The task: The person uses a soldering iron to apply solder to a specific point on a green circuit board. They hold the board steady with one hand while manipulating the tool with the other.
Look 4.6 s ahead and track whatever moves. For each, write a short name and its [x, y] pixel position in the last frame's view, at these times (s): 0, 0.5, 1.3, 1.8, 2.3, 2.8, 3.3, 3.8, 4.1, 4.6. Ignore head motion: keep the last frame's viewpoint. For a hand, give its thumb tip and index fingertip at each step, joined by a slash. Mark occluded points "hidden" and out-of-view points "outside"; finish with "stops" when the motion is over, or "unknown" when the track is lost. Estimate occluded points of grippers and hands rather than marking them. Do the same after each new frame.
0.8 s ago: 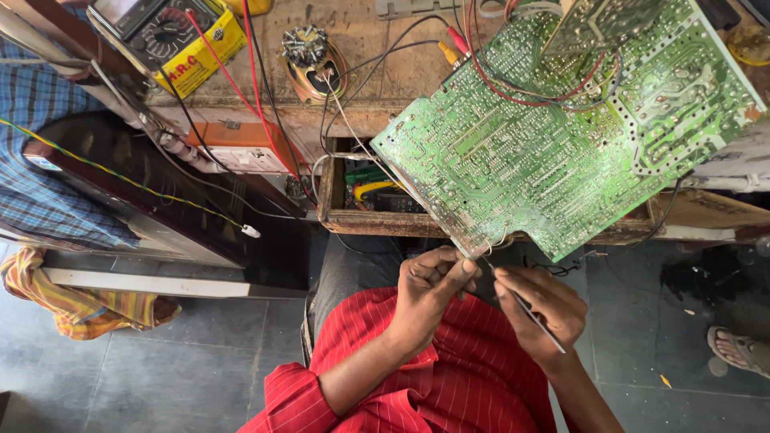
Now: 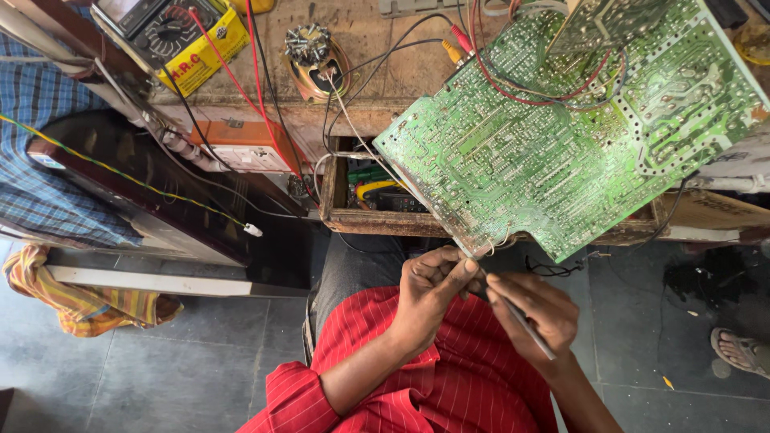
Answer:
metal tweezers: [520, 315] [523, 312] [531, 314] [531, 315] [534, 315] [529, 317] [612, 322] [695, 308] [725, 303] [671, 323]
left hand: [469, 262]/[478, 266] [471, 263]/[479, 269] [470, 264]/[479, 267] [471, 265]/[478, 265] [473, 265]/[481, 265] [476, 266]/[483, 266] [489, 261]/[491, 264] [496, 263]/[489, 262] [499, 258]/[486, 274] [299, 90]/[288, 37]
right hand: [490, 293]/[493, 277] [494, 289]/[498, 276] [498, 287]/[504, 274] [499, 288]/[502, 275] [500, 292]/[503, 278] [495, 294]/[498, 280] [579, 279]/[590, 264] [675, 272]/[679, 253] [711, 264]/[714, 245] [643, 278]/[681, 257]

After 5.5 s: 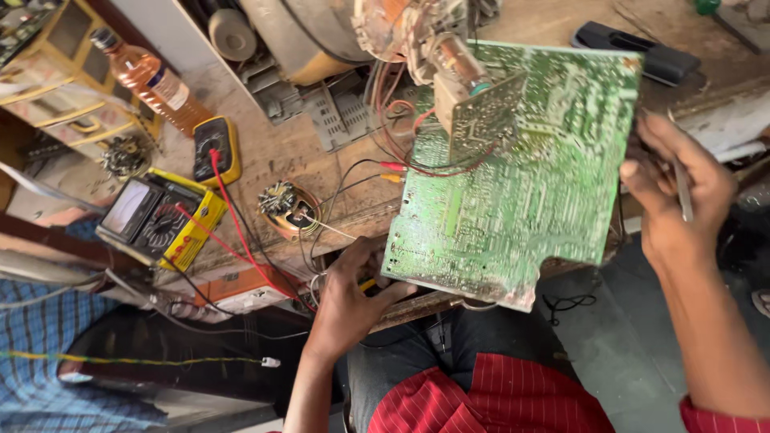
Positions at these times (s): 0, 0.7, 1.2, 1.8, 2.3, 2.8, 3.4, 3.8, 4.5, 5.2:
large green circuit board: [511, 174] [509, 174] [502, 196] [508, 159] [488, 174] [469, 173] stops
metal tweezers: [681, 178] [633, 169] [616, 174] [636, 147] [548, 368] [486, 365] [483, 364] [497, 364] stops
left hand: [416, 289]/[391, 242] [373, 289]/[357, 270] [355, 320]/[354, 309] [349, 331]/[348, 319] [449, 264]/[492, 282] [443, 290]/[485, 298] [447, 285]/[493, 295] [451, 286]/[497, 299] [448, 282]/[491, 292] [448, 282]/[491, 292]
right hand: [618, 168]/[652, 120] [601, 147]/[617, 124] [609, 156]/[614, 129] [642, 114]/[664, 74] [550, 365]/[555, 321] [476, 335]/[487, 320] [475, 337]/[484, 321] [485, 332]/[498, 316] [483, 329]/[496, 313] [482, 332]/[491, 314]

